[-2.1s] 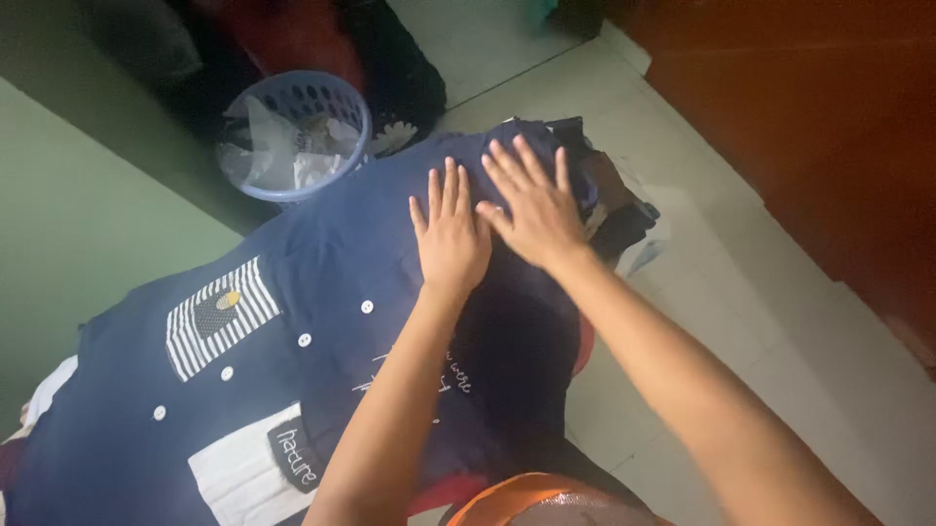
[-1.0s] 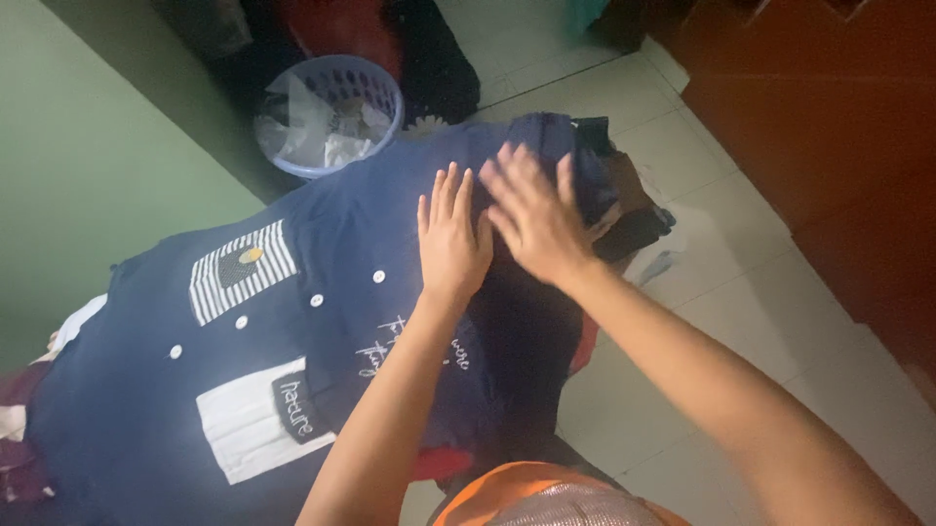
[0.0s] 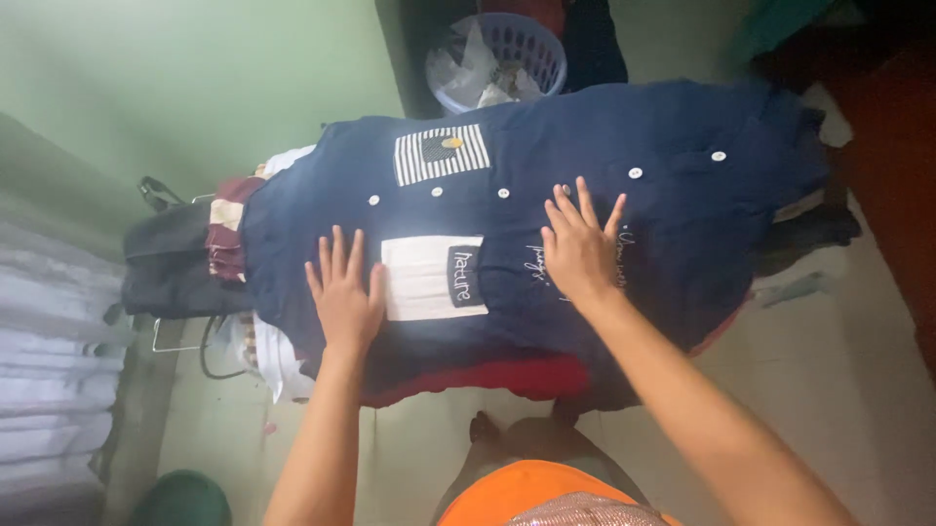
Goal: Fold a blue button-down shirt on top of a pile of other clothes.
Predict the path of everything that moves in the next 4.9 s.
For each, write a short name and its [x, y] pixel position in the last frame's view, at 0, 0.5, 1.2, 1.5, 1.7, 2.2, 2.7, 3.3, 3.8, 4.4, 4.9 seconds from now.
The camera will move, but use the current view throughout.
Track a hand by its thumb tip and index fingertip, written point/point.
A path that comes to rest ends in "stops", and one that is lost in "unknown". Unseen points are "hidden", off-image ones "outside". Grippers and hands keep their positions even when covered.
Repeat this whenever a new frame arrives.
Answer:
navy blue button-down shirt: [519, 226] [519, 226] [519, 226] [530, 214] [520, 208] [531, 213] [517, 221] [509, 233] [501, 226] [522, 159] [518, 176]
left hand: [379, 268]/[358, 232] [403, 270]/[378, 233] [414, 311]/[378, 282] [366, 324]/[318, 327] [358, 329]/[314, 340] [370, 352]/[361, 364] [349, 352]/[345, 348] [350, 354]/[349, 352] [330, 342]/[336, 341] [293, 166]/[287, 170] [297, 157]/[265, 159]
right hand: [537, 233]/[540, 201] [559, 259]/[559, 215] [676, 256]/[699, 219] [681, 268]/[716, 264] [669, 281]/[707, 276] [683, 285]/[708, 286] [688, 296]/[728, 297] [643, 312]/[666, 304] [721, 303]/[711, 294] [762, 97]/[747, 85] [636, 112]/[668, 103]

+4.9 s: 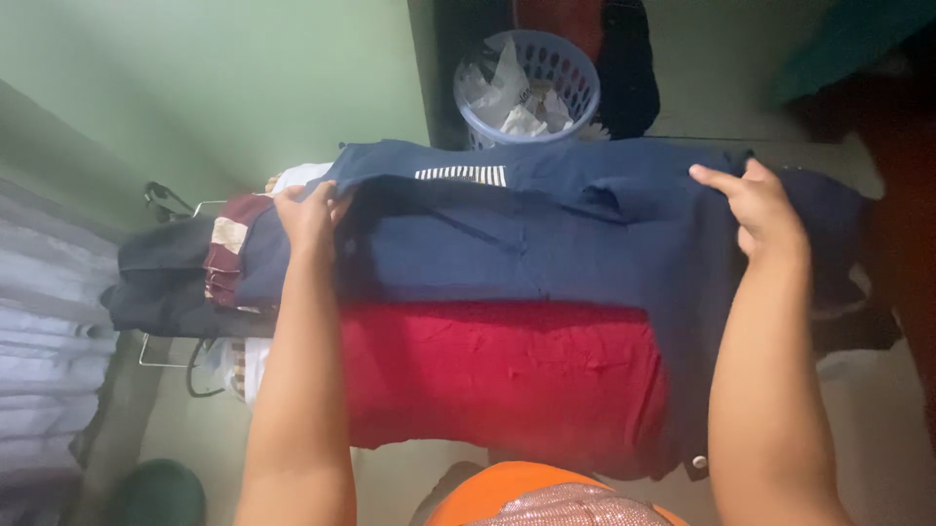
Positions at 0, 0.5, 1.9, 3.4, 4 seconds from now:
navy blue button-down shirt: [556, 226] [539, 231] [572, 239] stops
left hand: [333, 185]/[301, 183] [323, 239]/[297, 233] [457, 266]/[434, 216] [559, 258]/[550, 203] [556, 257]/[547, 203]
right hand: [689, 177]/[723, 165] [685, 241]/[722, 255] [650, 272]/[660, 226] [661, 280]/[675, 235] [627, 265]/[647, 213]

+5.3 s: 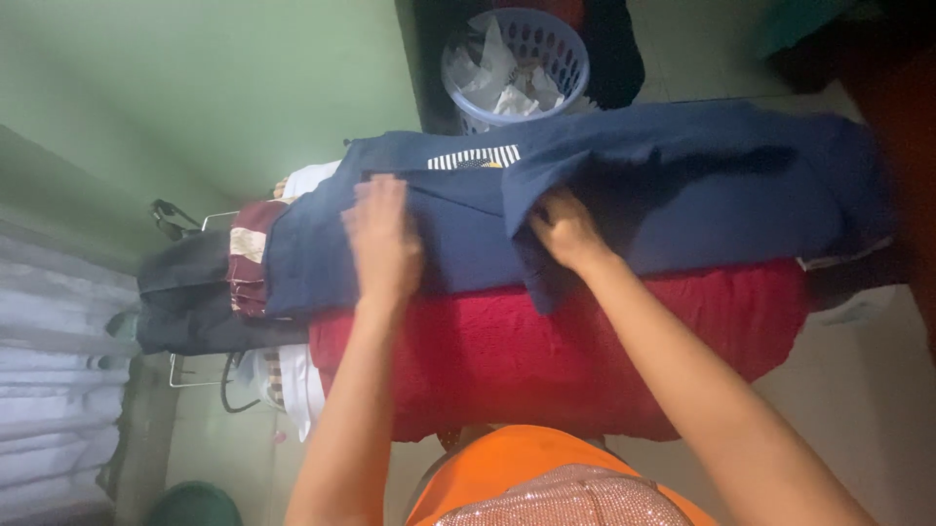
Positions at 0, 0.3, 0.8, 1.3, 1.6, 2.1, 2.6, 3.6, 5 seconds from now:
left hand: [405, 222]/[396, 181] [402, 224]/[378, 188] [526, 229]/[498, 222] [465, 218]/[443, 174] [420, 263]/[390, 228] [372, 194]/[339, 143] [378, 220]/[362, 190] [465, 233]/[447, 185] [475, 203]/[448, 160]
right hand: [527, 215]/[530, 196] [530, 218]/[535, 202] [666, 199]/[673, 186] [642, 215]/[677, 165] [659, 211]/[681, 167] [714, 227]/[704, 201] [706, 204]/[705, 207] [554, 237]/[564, 184] [627, 170]/[649, 132]

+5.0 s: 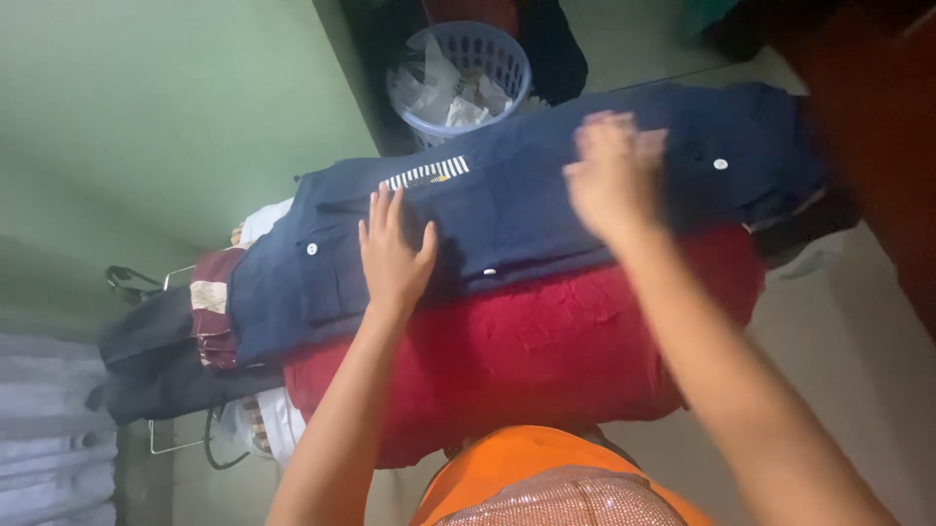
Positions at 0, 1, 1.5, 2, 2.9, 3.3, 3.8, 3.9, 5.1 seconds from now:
navy blue button-down shirt: [512, 202] [511, 229] [511, 236] [508, 223] [514, 213] [511, 229] [508, 224] [509, 223] [498, 221]
left hand: [431, 225]/[397, 187] [361, 179]/[355, 177] [364, 183]/[363, 173] [333, 132]/[328, 128] [315, 252]/[321, 240] [314, 288]/[327, 276] [352, 237]/[338, 200] [357, 242]/[336, 206] [353, 241]/[332, 205]
right hand: [572, 168]/[586, 129] [514, 136]/[508, 135] [511, 135]/[518, 130] [566, 112]/[549, 116] [686, 238]/[665, 210] [681, 289]/[685, 288] [662, 133]/[691, 142] [717, 149]/[739, 151] [740, 72]/[747, 74]

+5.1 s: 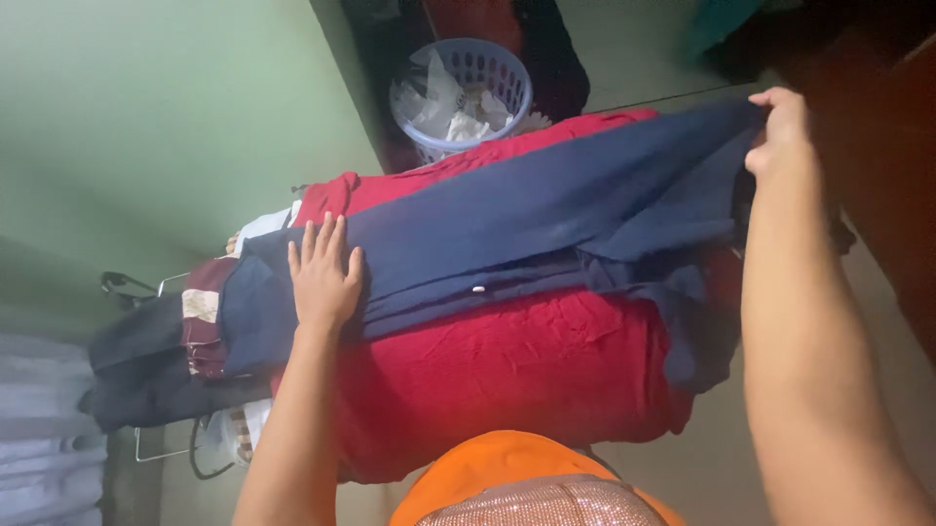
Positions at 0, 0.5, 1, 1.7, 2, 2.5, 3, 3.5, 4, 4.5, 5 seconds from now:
left hand: [358, 252]/[339, 215] [360, 252]/[341, 216] [364, 252]/[332, 213] [296, 259]/[271, 250] [352, 241]/[345, 197] [365, 244]/[324, 222] [380, 239]/[374, 196] [435, 238]/[420, 203] [434, 238]/[421, 203] [435, 238]/[424, 202] [453, 231]/[431, 192]
right hand: [753, 95]/[760, 96] [748, 81]/[760, 106] [740, 75]/[777, 71] [536, 217]/[543, 174] [535, 216]/[542, 173] [536, 218]/[543, 176] [471, 219]/[479, 178] [484, 236]/[499, 191] [499, 249]/[501, 198] [653, 179]/[677, 163] [693, 207]/[703, 191]

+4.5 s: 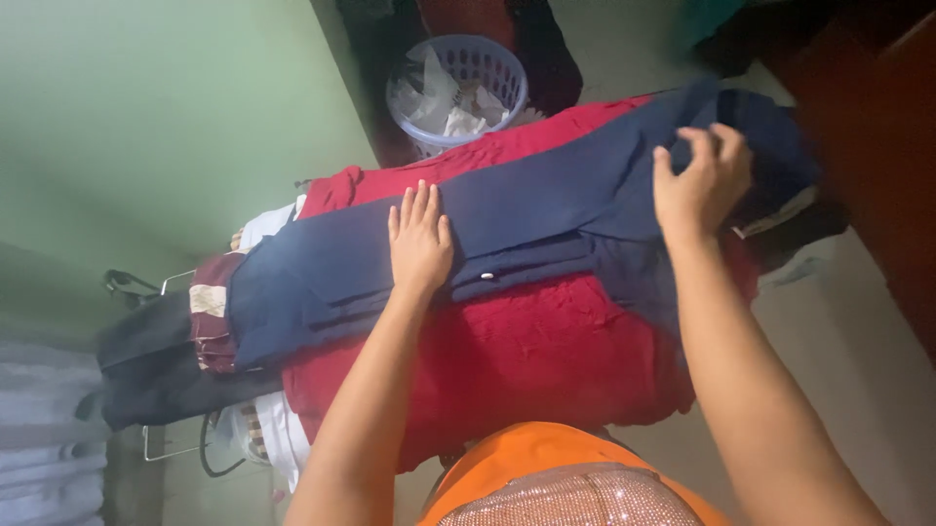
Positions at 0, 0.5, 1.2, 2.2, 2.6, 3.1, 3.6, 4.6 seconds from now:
navy blue button-down shirt: [505, 224] [518, 219] [518, 212] [518, 212] [518, 212] [518, 212] [505, 196] [505, 201]
left hand: [443, 219]/[431, 184] [461, 213]/[437, 175] [591, 205]/[567, 159] [592, 202]/[568, 156] [590, 203]/[567, 155] [583, 203]/[569, 160] [612, 213]/[626, 202] [553, 199]/[552, 159]
right hand: [659, 152]/[682, 135] [696, 181]/[706, 164] [650, 135]/[673, 91] [637, 133]/[658, 88] [578, 193]/[578, 150] [640, 140]/[647, 101] [671, 263]/[693, 265] [687, 193]/[677, 167]

